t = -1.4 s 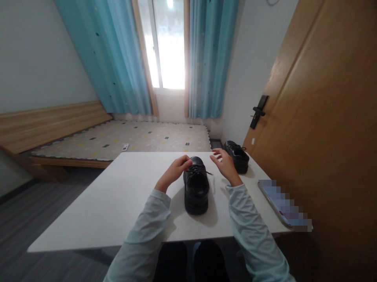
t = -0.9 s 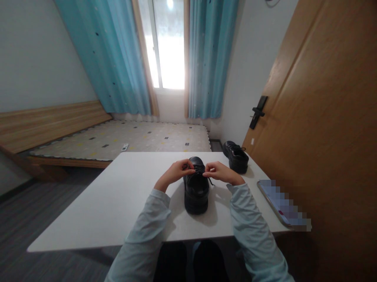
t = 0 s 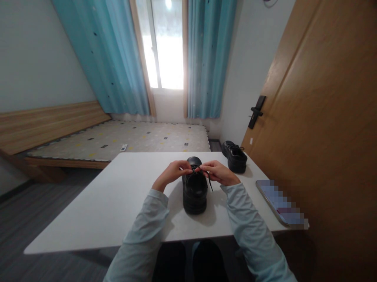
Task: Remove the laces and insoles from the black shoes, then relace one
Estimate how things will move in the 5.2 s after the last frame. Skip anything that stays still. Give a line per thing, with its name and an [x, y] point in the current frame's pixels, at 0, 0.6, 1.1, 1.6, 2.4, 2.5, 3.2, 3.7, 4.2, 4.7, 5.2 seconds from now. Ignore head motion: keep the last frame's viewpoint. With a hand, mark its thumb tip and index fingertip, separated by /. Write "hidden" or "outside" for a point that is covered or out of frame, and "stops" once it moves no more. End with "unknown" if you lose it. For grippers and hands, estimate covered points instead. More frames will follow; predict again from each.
right hand: [200, 167]/[196, 171] [201, 170]/[194, 168] [202, 169]/[195, 166] [199, 168]/[193, 165] [199, 169]/[194, 169] [198, 169]/[193, 168] [197, 168]/[195, 167] [199, 169]/[200, 169] [203, 169]/[204, 170] [206, 171]/[206, 173] [207, 173]/[207, 175]

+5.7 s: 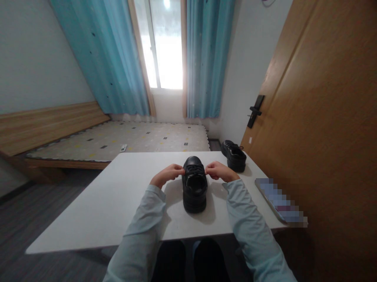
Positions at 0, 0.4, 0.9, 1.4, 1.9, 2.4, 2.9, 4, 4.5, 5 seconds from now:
black leather shoe: [194, 185] [195, 185] [194, 185] [193, 181] [192, 183] [198, 176] [214, 161] [213, 156] stops
black shoelace: [194, 170] [195, 169] [194, 169] [194, 169] [194, 169] [197, 163] [214, 151] [213, 147] stops
left hand: [188, 173]/[184, 177] [186, 167]/[185, 171] [181, 161]/[181, 162] [179, 164]/[182, 164] [179, 167]/[181, 167] [178, 169]/[181, 167] stops
right hand: [205, 173]/[209, 175] [204, 172]/[205, 172] [208, 155]/[208, 154] [188, 194]/[187, 188] [190, 199]/[183, 191] [205, 190]/[196, 180] [219, 169]/[213, 160] [215, 165]/[215, 154] [207, 168]/[205, 168] [213, 167]/[210, 165]

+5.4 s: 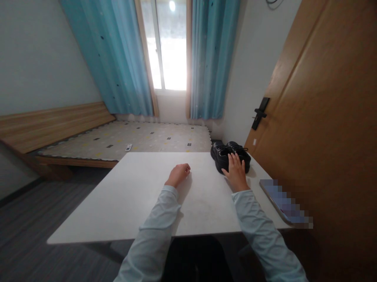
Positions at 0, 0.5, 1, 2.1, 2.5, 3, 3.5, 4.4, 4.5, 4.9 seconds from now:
black leather shoe: [222, 158] [223, 158] [222, 158] [203, 174] [199, 180] stops
black shoelace: [221, 150] [221, 149] [221, 150] [204, 161] [200, 165] stops
left hand: [187, 171]/[190, 170] [187, 171]/[190, 170] [186, 169]/[190, 168] [188, 159]/[190, 158] [191, 159]/[194, 159] [193, 160]/[196, 162] stops
right hand: [225, 167]/[228, 154] [229, 168]/[226, 158] [227, 169]/[223, 159] [209, 190]/[202, 179] [206, 199]/[198, 189] [202, 201]/[196, 189] [205, 171]/[203, 170] [199, 170]/[200, 168] stops

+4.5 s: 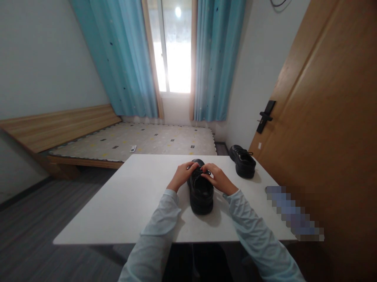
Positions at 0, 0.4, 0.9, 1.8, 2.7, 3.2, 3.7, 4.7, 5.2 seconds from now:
left hand: [197, 164]/[199, 166] [196, 165]/[198, 167] [195, 167]/[198, 167] [195, 167]/[198, 167] [202, 174]/[201, 173] [203, 177]/[201, 175] [202, 175]/[200, 174] [191, 162]/[188, 161] [166, 154]/[166, 156]
right hand: [202, 174]/[203, 174] [204, 173]/[205, 175] [211, 166]/[213, 167] [229, 155]/[232, 156] [203, 175]/[204, 175] [205, 172]/[206, 174] [206, 171]/[206, 169] [213, 169]/[215, 168] [222, 160]/[223, 163]

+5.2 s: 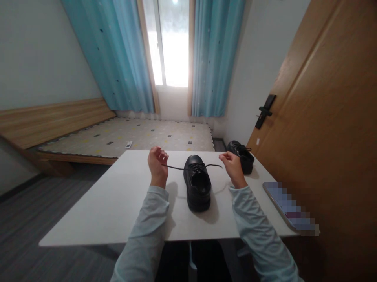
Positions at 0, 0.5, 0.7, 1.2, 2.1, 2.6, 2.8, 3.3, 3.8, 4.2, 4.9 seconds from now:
left hand: [159, 148]/[159, 150] [189, 157]/[187, 158] [198, 169]/[195, 167] [200, 170]/[197, 167] [199, 169]/[196, 168] [197, 168]/[196, 168] stops
right hand: [219, 155]/[220, 158] [203, 166]/[203, 166] [201, 168]/[203, 168] [201, 164]/[203, 166] [203, 161]/[208, 160] [207, 166]/[204, 162] [208, 164]/[206, 164] [206, 160]/[209, 162] [206, 167]/[208, 168] [206, 164]/[208, 166] [218, 173]/[209, 164]

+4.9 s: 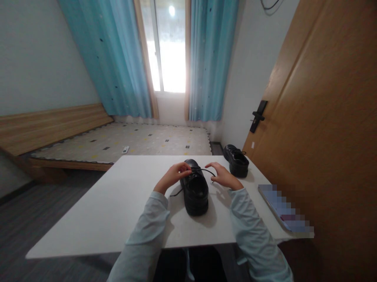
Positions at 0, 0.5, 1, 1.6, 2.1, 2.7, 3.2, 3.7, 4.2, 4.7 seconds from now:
left hand: [192, 172]/[191, 172] [193, 174]/[191, 175] [192, 171]/[190, 172] [191, 169]/[187, 171] [193, 172]/[190, 173] [193, 168]/[190, 169] [191, 172]/[189, 168] [184, 167]/[185, 164] [187, 165]/[187, 164] [188, 176]/[188, 169]
right hand: [213, 177]/[205, 169] [198, 179]/[201, 171] stops

